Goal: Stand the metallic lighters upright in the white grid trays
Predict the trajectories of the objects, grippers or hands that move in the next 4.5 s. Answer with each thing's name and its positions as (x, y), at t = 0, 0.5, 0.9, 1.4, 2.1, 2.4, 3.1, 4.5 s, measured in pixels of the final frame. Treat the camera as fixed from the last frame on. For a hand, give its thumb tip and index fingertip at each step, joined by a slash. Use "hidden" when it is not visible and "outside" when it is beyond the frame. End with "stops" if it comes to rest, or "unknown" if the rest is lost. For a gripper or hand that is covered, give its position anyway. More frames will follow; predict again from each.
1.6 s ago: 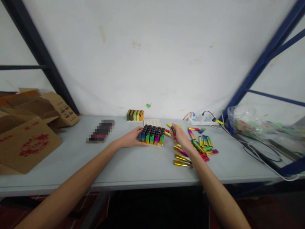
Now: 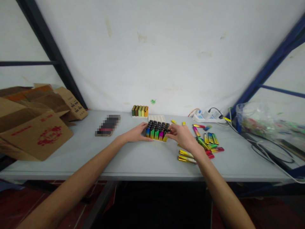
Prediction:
white tray filled with rainbow lighters: (157, 131) (155, 133) (134, 134) (132, 127) (152, 119) (155, 117) (158, 115) (158, 115)
white grid tray: (157, 118) (157, 118) (157, 119) (154, 130) (159, 136) (163, 134) (157, 134) (159, 129)
left hand: (153, 142)/(153, 128) (152, 144)/(151, 130) (134, 144)/(127, 135) (134, 135)/(126, 129) (154, 126)/(144, 122) (153, 128)/(144, 123) (162, 143)/(156, 136) (156, 135)/(158, 131)
right hand: (166, 136)/(168, 133) (165, 139)/(164, 131) (159, 123)/(160, 119) (151, 136)/(153, 130) (159, 143)/(156, 137) (161, 131)/(161, 126) (189, 156)/(185, 148) (203, 159)/(200, 147)

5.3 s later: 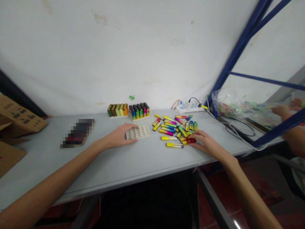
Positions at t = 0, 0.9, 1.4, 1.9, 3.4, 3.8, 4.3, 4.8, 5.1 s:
red and gold lighter: (189, 141) (161, 122) (149, 120) (149, 126) (130, 128) stops
green and gold lighter: hidden hidden hidden hidden hidden hidden hidden (178, 130) (170, 121)
left hand: (137, 140)/(139, 130) (140, 145)/(139, 132) (140, 145)/(139, 132) (140, 147)/(138, 129) (136, 146)/(134, 134) stops
right hand: (190, 143)/(187, 140) (158, 114)/(161, 123) (146, 113)/(150, 123) (147, 120)/(149, 127) (153, 119)/(152, 118) (177, 119)/(178, 121) (175, 130)/(181, 131) (177, 139)/(180, 134) (169, 127)/(173, 124)

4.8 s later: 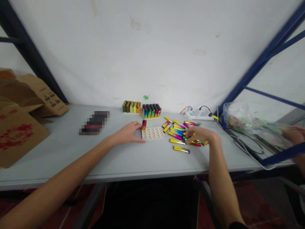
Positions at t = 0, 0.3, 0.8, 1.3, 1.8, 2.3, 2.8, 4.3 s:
green and gold lighter: (187, 134) (182, 125) (170, 123) (166, 126) (161, 125) (145, 127) stops
silver and gold lighter: (177, 141) (177, 141) (177, 141) hidden hidden hidden hidden (170, 127)
right hand: (185, 143)/(188, 139) (181, 130)/(184, 128) (168, 115)/(170, 128) (161, 124)/(167, 132) (158, 123)/(162, 129) (143, 126)/(151, 129) (143, 129)/(151, 129) (168, 120)/(166, 126)

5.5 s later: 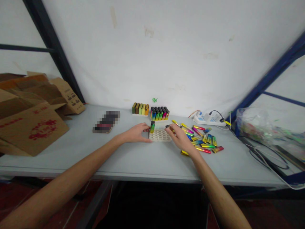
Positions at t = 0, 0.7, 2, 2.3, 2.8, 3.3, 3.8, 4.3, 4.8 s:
silver and gold lighter: (169, 129) (158, 134) (157, 135) (152, 132) stops
silver and gold lighter: (186, 153) (186, 153) (186, 153) (186, 153) (186, 145) (180, 139) (179, 148) stops
magenta and gold lighter: hidden hidden hidden hidden hidden (183, 142) (183, 140) (182, 136) (177, 128)
left hand: (153, 142)/(151, 132) (157, 145)/(155, 135) (158, 146)/(154, 136) (153, 142)/(149, 134) stops
right hand: (167, 129)/(169, 133) (159, 135)/(158, 136) (158, 135)/(162, 138) (184, 144)/(185, 144) (183, 148)/(185, 146) (180, 135)/(182, 137) (184, 144)/(185, 143) (180, 138)/(182, 139) (174, 130)/(175, 128)

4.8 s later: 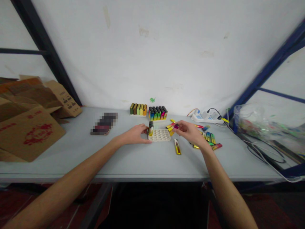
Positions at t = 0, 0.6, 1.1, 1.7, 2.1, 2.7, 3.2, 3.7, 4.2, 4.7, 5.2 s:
magenta and gold lighter: (175, 127) (171, 125) (171, 131) (156, 129) (152, 133) stops
silver and gold lighter: hidden hidden hidden hidden hidden hidden (185, 127) (176, 122) (170, 128) (170, 126) (171, 131)
right hand: (173, 129)/(173, 128) (171, 121)/(169, 127) (166, 129)/(171, 136) (153, 125)/(158, 132) (150, 133)/(153, 134) (184, 124)/(184, 124) (185, 126)/(186, 129) (178, 117)/(178, 120) (168, 121)/(169, 127) (169, 122)/(170, 131) (169, 124)/(172, 135)

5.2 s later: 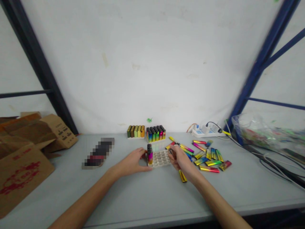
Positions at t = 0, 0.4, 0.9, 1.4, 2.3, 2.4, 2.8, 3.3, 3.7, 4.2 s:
silver and gold lighter: (173, 153) (172, 153) (164, 155) (155, 159) (153, 158) (154, 158) (152, 159) stops
magenta and gold lighter: hidden hidden (187, 149) (187, 149) (187, 149) (187, 149) (187, 149) (186, 145) (187, 142) (176, 148)
right hand: (168, 146)/(174, 159) (169, 148)/(173, 158) (162, 150)/(161, 154) (152, 158)/(155, 159) (152, 156)/(155, 156) (152, 157)/(157, 158) (149, 161)/(154, 163) (181, 143)/(182, 143) (182, 140)/(183, 141) (167, 148)/(170, 146)

